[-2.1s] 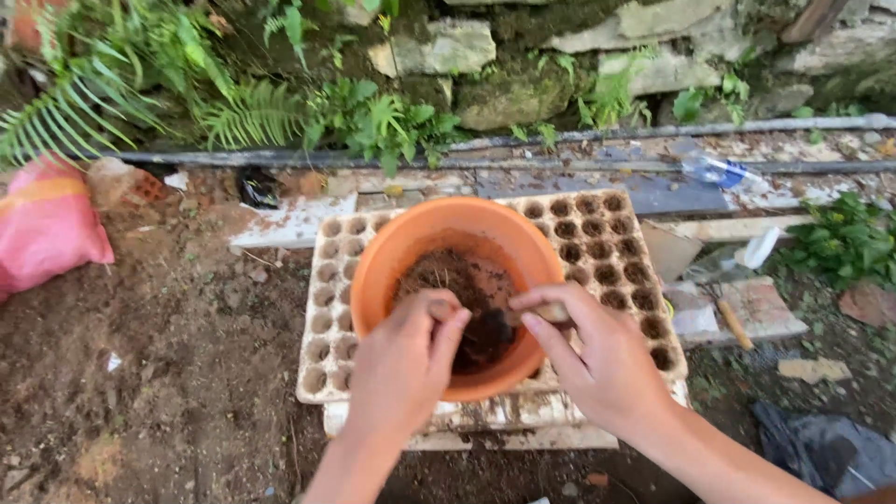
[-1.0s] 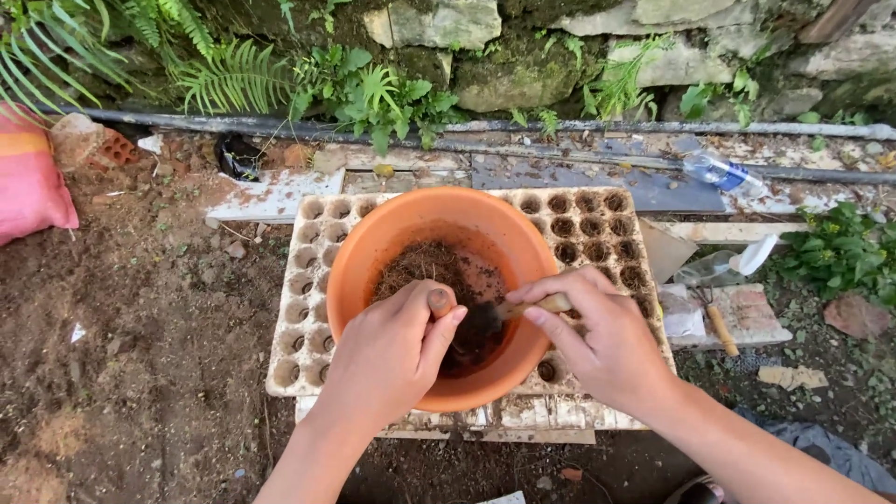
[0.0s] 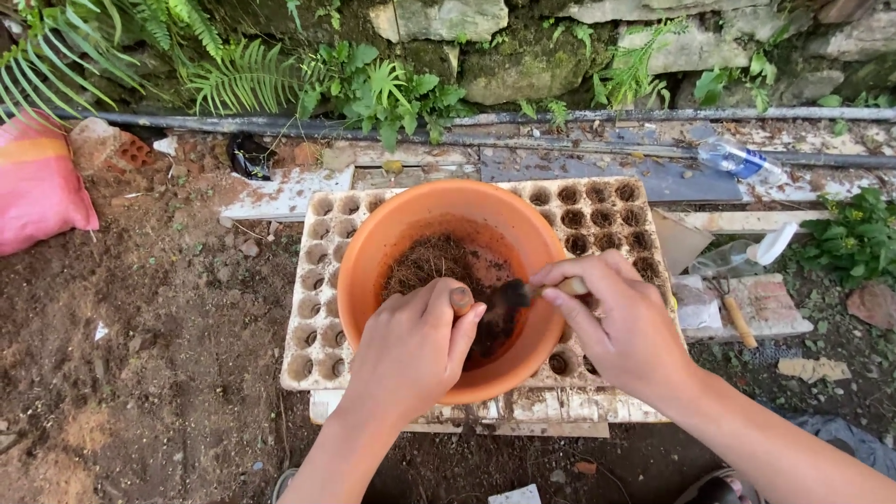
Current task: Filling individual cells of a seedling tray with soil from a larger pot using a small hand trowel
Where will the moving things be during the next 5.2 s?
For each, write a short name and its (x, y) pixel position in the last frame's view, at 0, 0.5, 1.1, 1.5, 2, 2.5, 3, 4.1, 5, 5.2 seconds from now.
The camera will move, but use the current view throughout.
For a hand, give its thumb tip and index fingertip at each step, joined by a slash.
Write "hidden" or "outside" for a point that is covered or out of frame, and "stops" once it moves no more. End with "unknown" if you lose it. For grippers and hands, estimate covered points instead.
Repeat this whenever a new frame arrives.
small trowel with pale wooden handle: (532, 291) (514, 303) (516, 292) (526, 303) (555, 271) (679, 210) (623, 249) (668, 206) (509, 296) (516, 284)
small trowel with orange handle: (461, 307) (456, 308) (462, 312) (469, 318) (417, 296) (435, 321) (443, 325) (431, 311) (438, 305) (443, 311)
left hand: (477, 309)/(461, 309) (470, 308)/(465, 317) (476, 313)/(462, 322) (474, 304)/(462, 321) (393, 275)/(403, 283) (439, 310)/(423, 327) (449, 314)/(436, 326) (434, 297)/(431, 311) (453, 302)/(444, 312) (456, 306)/(445, 322)
right hand: (557, 300)/(545, 281) (532, 316)/(520, 297) (543, 309)/(517, 287) (542, 295)/(524, 264) (601, 232)/(587, 212) (746, 179)/(736, 157) (628, 241)/(621, 232) (725, 189)/(728, 182) (529, 298)/(516, 280) (536, 285)/(523, 270)

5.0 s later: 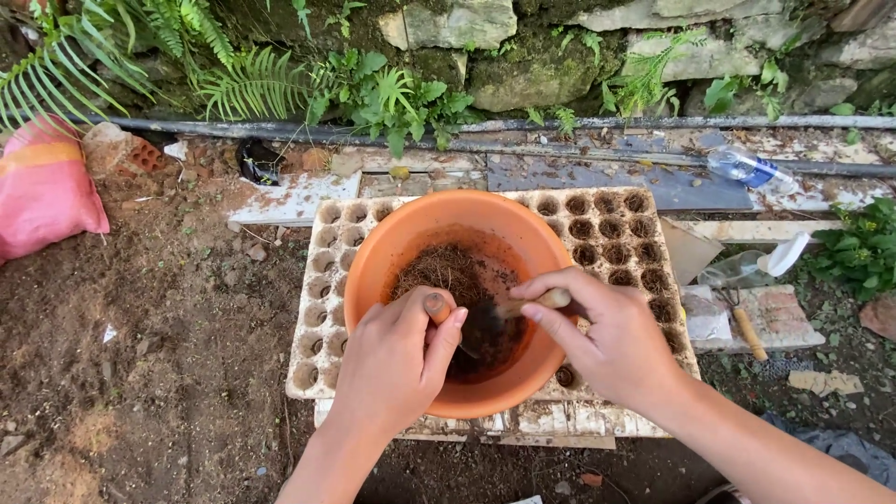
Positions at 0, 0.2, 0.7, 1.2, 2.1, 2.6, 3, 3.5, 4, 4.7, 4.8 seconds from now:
small trowel with pale wooden handle: (514, 308) (522, 296) (519, 318) (525, 328) (679, 231) (642, 260) (622, 266) (624, 262) stops
small trowel with orange handle: (442, 316) (447, 323) (459, 323) (462, 326) (418, 316) (447, 330) stops
left hand: (457, 314)/(448, 324) (461, 318)/(449, 334) (475, 326)/(459, 335) (473, 322)/(461, 335) (406, 292)/(418, 305) (454, 320)/(442, 336) (455, 320)/(439, 337) (453, 324)/(442, 334) (457, 328)/(443, 336) stops
right hand: (534, 310)/(522, 292) (541, 298)/(528, 282) (543, 332)/(516, 320) (546, 323)/(524, 319) (759, 193)/(740, 175) (655, 240)/(647, 234) (626, 258)/(621, 253) (626, 251)/(624, 239) (632, 243)/(626, 232) (625, 240)/(617, 238) (627, 244)/(618, 240)

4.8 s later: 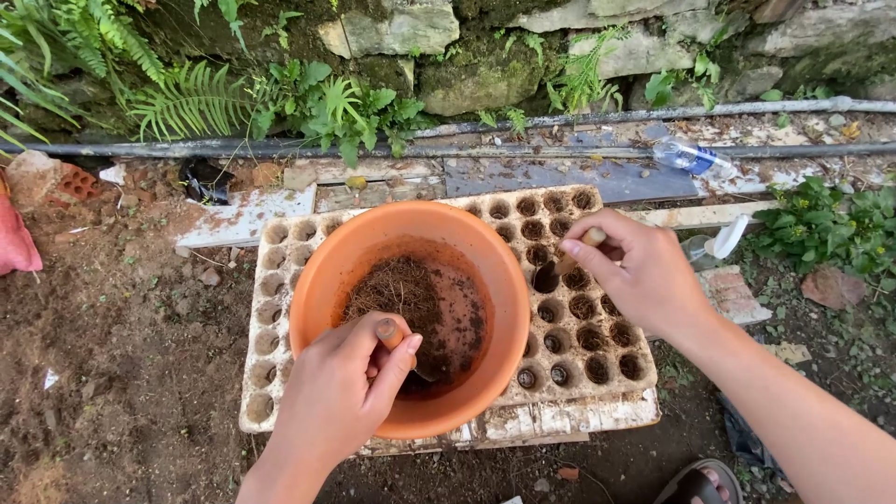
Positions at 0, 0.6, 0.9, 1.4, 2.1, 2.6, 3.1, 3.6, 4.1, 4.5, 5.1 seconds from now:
small trowel with pale wooden handle: (567, 260) (569, 262) (567, 264) (570, 262) (564, 264) (623, 231) (446, 354) (450, 338) (449, 335) (461, 319) (461, 336)
small trowel with orange handle: (402, 350) (401, 352) (401, 350) (401, 351) (401, 350) (394, 347) (379, 338) (384, 342) stops
left hand: (412, 344)/(399, 355) (411, 345)/(398, 353) (413, 345)/(401, 353) (414, 347)/(400, 356) (415, 346)/(399, 358) (405, 341)/(393, 352) (391, 334)/(372, 354) (397, 337)/(376, 354) (399, 340)/(377, 359) (402, 338)/(379, 362) (403, 339)/(385, 355)
right hand: (571, 245)/(563, 242) (568, 251)/(564, 249) (570, 256)/(566, 250) (575, 249)/(574, 247) (565, 257)/(562, 252) (688, 201)/(680, 201) (452, 361)/(451, 343) (452, 342)/(452, 324) (454, 340)/(448, 322) (469, 312)/(464, 298) (464, 327)/(451, 303)

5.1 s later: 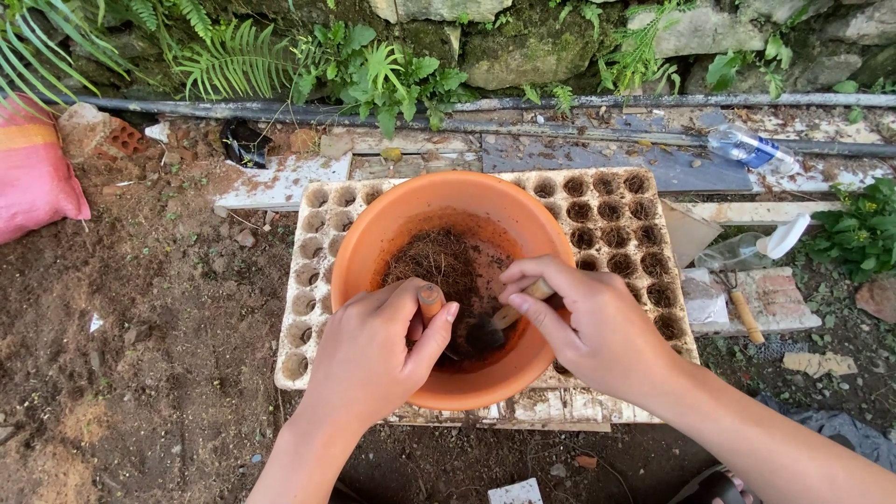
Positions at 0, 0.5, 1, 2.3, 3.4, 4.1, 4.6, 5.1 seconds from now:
small trowel with pale wooden handle: (510, 312) (515, 298) (512, 305) (545, 287) (690, 234) (638, 260) (634, 259) (622, 252)
small trowel with orange handle: (434, 314) (444, 322) (458, 321) (425, 306) (400, 298) (417, 306) (423, 309) (430, 312)
left hand: (448, 310)/(427, 325) (455, 310)/(445, 321) (472, 317)/(456, 329) (402, 277)/(421, 295) (372, 278)/(382, 282) (400, 286)/(408, 292) (406, 291)/(420, 295) (431, 301)/(428, 316)
right hand: (513, 303)/(501, 277) (548, 289)/(517, 278) (542, 306)/(521, 298) (584, 244)/(568, 243) (726, 198)/(726, 192) (646, 261)/(630, 253) (644, 250)/(637, 242) (629, 255)/(626, 228)

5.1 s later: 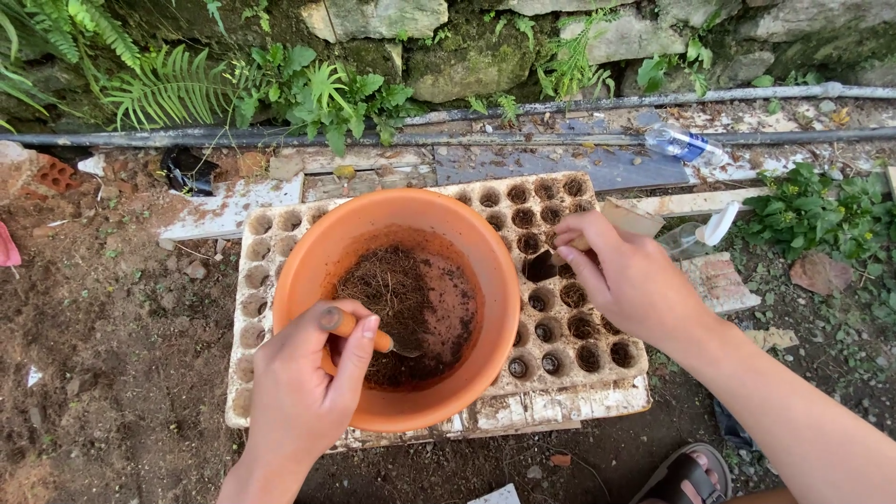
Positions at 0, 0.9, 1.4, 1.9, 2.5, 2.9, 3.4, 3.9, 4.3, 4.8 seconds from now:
small trowel with pale wooden handle: (559, 255) (567, 253) (558, 254) (560, 250) (560, 248) (565, 246) (595, 203) (457, 295) (441, 302) (456, 294)
small trowel with orange handle: (370, 335) (386, 333) (384, 339) (383, 341) (383, 339) (380, 338) (364, 335) (354, 317) stops
left hand: (368, 324)/(369, 338) (390, 324)/(385, 338) (391, 330)/(380, 343) (391, 333)/(377, 346) (393, 334)/(381, 340) (386, 332)/(373, 344) (361, 324)/(363, 331) (367, 315)/(353, 319) (371, 313)/(356, 317) (369, 313)/(359, 313)
right hand: (564, 257)/(560, 231) (574, 257)/(568, 229) (571, 254)/(559, 239) (565, 249)/(559, 234) (566, 250)/(560, 221) (570, 243)/(564, 217) (618, 195)/(610, 178) (461, 301)/(461, 299) (453, 313)/(452, 306) (461, 298)/(461, 296)

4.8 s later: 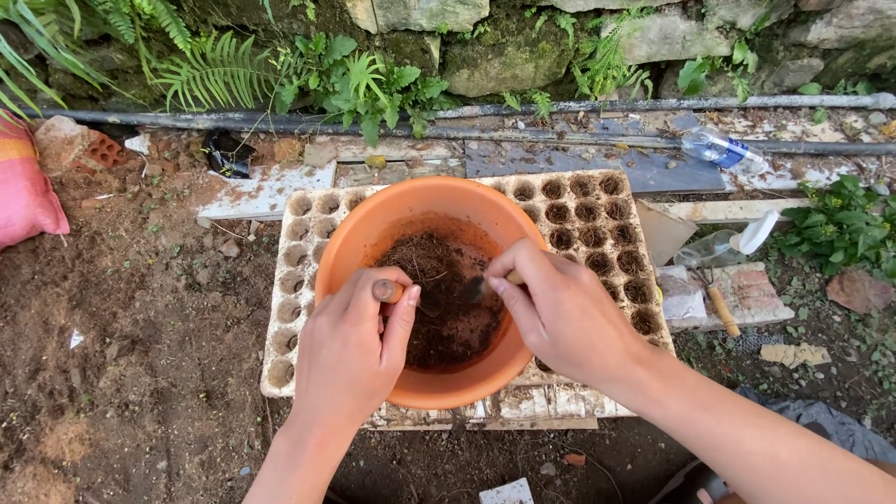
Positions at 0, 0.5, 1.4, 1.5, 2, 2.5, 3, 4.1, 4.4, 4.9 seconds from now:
small trowel with pale wooden handle: (494, 283) (482, 282) (505, 312) (515, 298) (567, 243) (610, 246) (626, 231) (610, 241) (614, 242) (633, 221)
small trowel with orange handle: (396, 295) (398, 296) (435, 327) (426, 325) (378, 302) (420, 327) stops
left hand: (409, 295)/(399, 295) (413, 296)/(403, 292) (439, 309)/(426, 334) (423, 301)/(423, 325) (346, 283)/(358, 285) (429, 317)/(422, 325) stops
right hand: (499, 287)/(499, 284) (500, 292)/(498, 293) (518, 309)/(508, 299) (535, 284)/(517, 275) (615, 217)/(601, 191) (624, 232)/(621, 218) (631, 222)/(625, 215) (621, 230)/(619, 227) (623, 229)/(620, 229) (648, 208)/(638, 199)

